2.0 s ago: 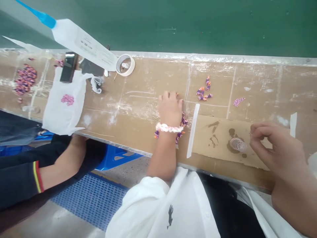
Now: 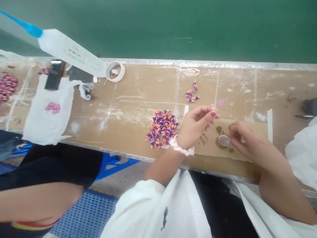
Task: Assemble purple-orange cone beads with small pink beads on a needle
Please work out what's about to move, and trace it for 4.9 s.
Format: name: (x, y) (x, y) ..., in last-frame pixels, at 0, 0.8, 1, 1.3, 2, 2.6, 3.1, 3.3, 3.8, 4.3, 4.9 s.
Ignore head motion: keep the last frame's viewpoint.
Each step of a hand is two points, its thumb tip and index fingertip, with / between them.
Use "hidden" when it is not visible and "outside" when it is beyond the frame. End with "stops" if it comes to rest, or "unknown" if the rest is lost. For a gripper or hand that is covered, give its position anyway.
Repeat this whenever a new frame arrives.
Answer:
purple-orange cone bead: (214, 110) (208, 114) (208, 115) (210, 117) (223, 133) (223, 136) (221, 134) stops
left hand: (217, 112)/(214, 114) (212, 112)/(207, 117) (212, 113)/(207, 117) (214, 116)/(208, 119) (230, 132)/(222, 133) (233, 134)/(223, 135) (231, 133)/(221, 132) stops
right hand: (233, 136)/(235, 141) (232, 140)/(234, 142) (231, 142)/(233, 144) (232, 143)/(233, 147) (230, 140)/(240, 149) (229, 142)/(236, 156) (232, 137)/(239, 141) (229, 140)/(232, 140) (230, 139)/(230, 141) (231, 138)/(231, 142) (232, 138)/(232, 142)

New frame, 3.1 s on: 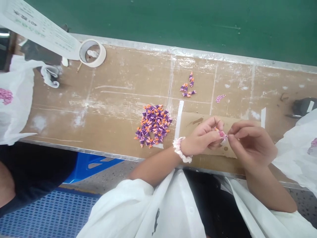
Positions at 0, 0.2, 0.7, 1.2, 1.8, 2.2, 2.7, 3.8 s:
purple-orange cone bead: (221, 135) (221, 135) (221, 134) (221, 134) (221, 133) (221, 134) (221, 134) (182, 87)
left hand: (231, 134)/(219, 132) (231, 134)/(218, 132) (230, 134)/(219, 132) (231, 135)/(219, 133) (230, 134)/(219, 132) (232, 136)/(220, 134) (231, 135)/(220, 133) (205, 109)/(200, 101)
right hand: (230, 136)/(238, 141) (227, 140)/(232, 141) (227, 138)/(229, 141) (228, 138)/(230, 142) (230, 138)/(230, 142) (229, 138)/(230, 143) (229, 136)/(229, 141) (222, 108)/(217, 104)

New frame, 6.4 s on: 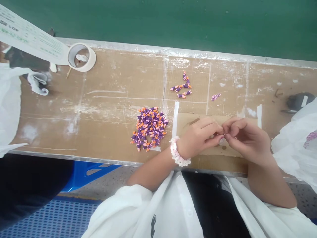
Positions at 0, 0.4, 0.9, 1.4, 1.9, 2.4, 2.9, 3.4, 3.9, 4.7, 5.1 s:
purple-orange cone bead: hidden hidden hidden hidden hidden (219, 138) (218, 137) (221, 142) (223, 143) (224, 143) (224, 135)
thin needle: hidden hidden hidden hidden hidden (228, 137) (227, 142) (227, 143) (227, 145) (227, 146) hidden
left hand: (223, 136)/(219, 139) (204, 111)/(203, 116) (191, 98)/(188, 104) (162, 113)/(161, 113) (165, 116)/(165, 122) (220, 140)/(220, 140) (228, 140)/(220, 139) (226, 140)/(213, 136) (226, 141)/(214, 138) (226, 140)/(213, 140) (223, 138)/(213, 137)
right hand: (225, 136)/(234, 139) (229, 134)/(232, 136) (224, 140)/(223, 143) (228, 142)/(232, 143) (226, 143)/(229, 146) (231, 141)/(240, 143) (233, 145)/(246, 146) (231, 146)/(242, 151) (228, 147)/(239, 154) (228, 146)/(234, 157) (240, 137)/(247, 129)

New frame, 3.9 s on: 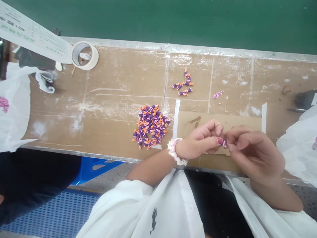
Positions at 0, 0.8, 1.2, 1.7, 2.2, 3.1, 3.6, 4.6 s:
purple-orange cone bead: (224, 143) (225, 143) (224, 133) (222, 129) (206, 115) (183, 94) stops
thin needle: (228, 145) (228, 145) hidden hidden hidden (222, 124) (224, 126) (222, 130)
left hand: (227, 140)/(215, 137) (227, 139)/(214, 139) (224, 137)/(214, 136) (217, 131)/(215, 139) (192, 92)/(187, 79) (225, 126)/(223, 129) (223, 126)/(219, 128) (222, 131)/(220, 133)
right hand: (230, 147)/(240, 154) (229, 145)/(235, 157) (242, 136)/(249, 129) (234, 133)/(237, 129) (225, 108)/(221, 104) (225, 126)/(225, 129) (225, 130)/(230, 128) (224, 132)/(232, 132)

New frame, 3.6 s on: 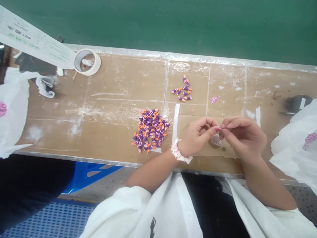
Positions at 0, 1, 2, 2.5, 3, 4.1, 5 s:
purple-orange cone bead: hidden hidden hidden hidden (154, 99) (201, 113) (215, 127)
thin needle: (221, 128) (220, 133) hidden hidden hidden (228, 134) (227, 134)
left hand: (220, 128)/(217, 131) (220, 134)/(218, 136) (196, 114)/(193, 112) (153, 112)/(155, 112) (151, 105)/(157, 101) (203, 112)/(205, 113) (224, 128)/(215, 131)
right hand: (222, 133)/(227, 130) (221, 134)/(229, 134) (229, 135)/(233, 135) (230, 136)/(233, 139) (224, 142)/(223, 143) (231, 137)/(231, 136) (225, 138)/(234, 140)

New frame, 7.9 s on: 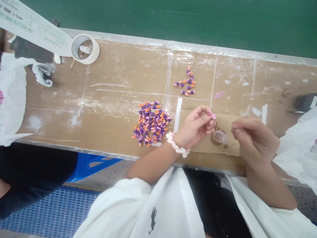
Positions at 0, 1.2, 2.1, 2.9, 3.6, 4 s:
purple-orange cone bead: (213, 117) (217, 121) (216, 122) (202, 70) stops
thin needle: (231, 129) (220, 131) (221, 136) hidden hidden hidden
left hand: (218, 114)/(210, 116) (221, 118)/(215, 121) (221, 122)/(216, 124) (210, 106)/(208, 105) (252, 146)/(253, 145) (251, 148)/(250, 144)
right hand: (236, 127)/(232, 130) (223, 132)/(218, 135) (224, 137)/(221, 142) (265, 122)/(268, 129) (259, 140)/(257, 153) (258, 140)/(259, 154)

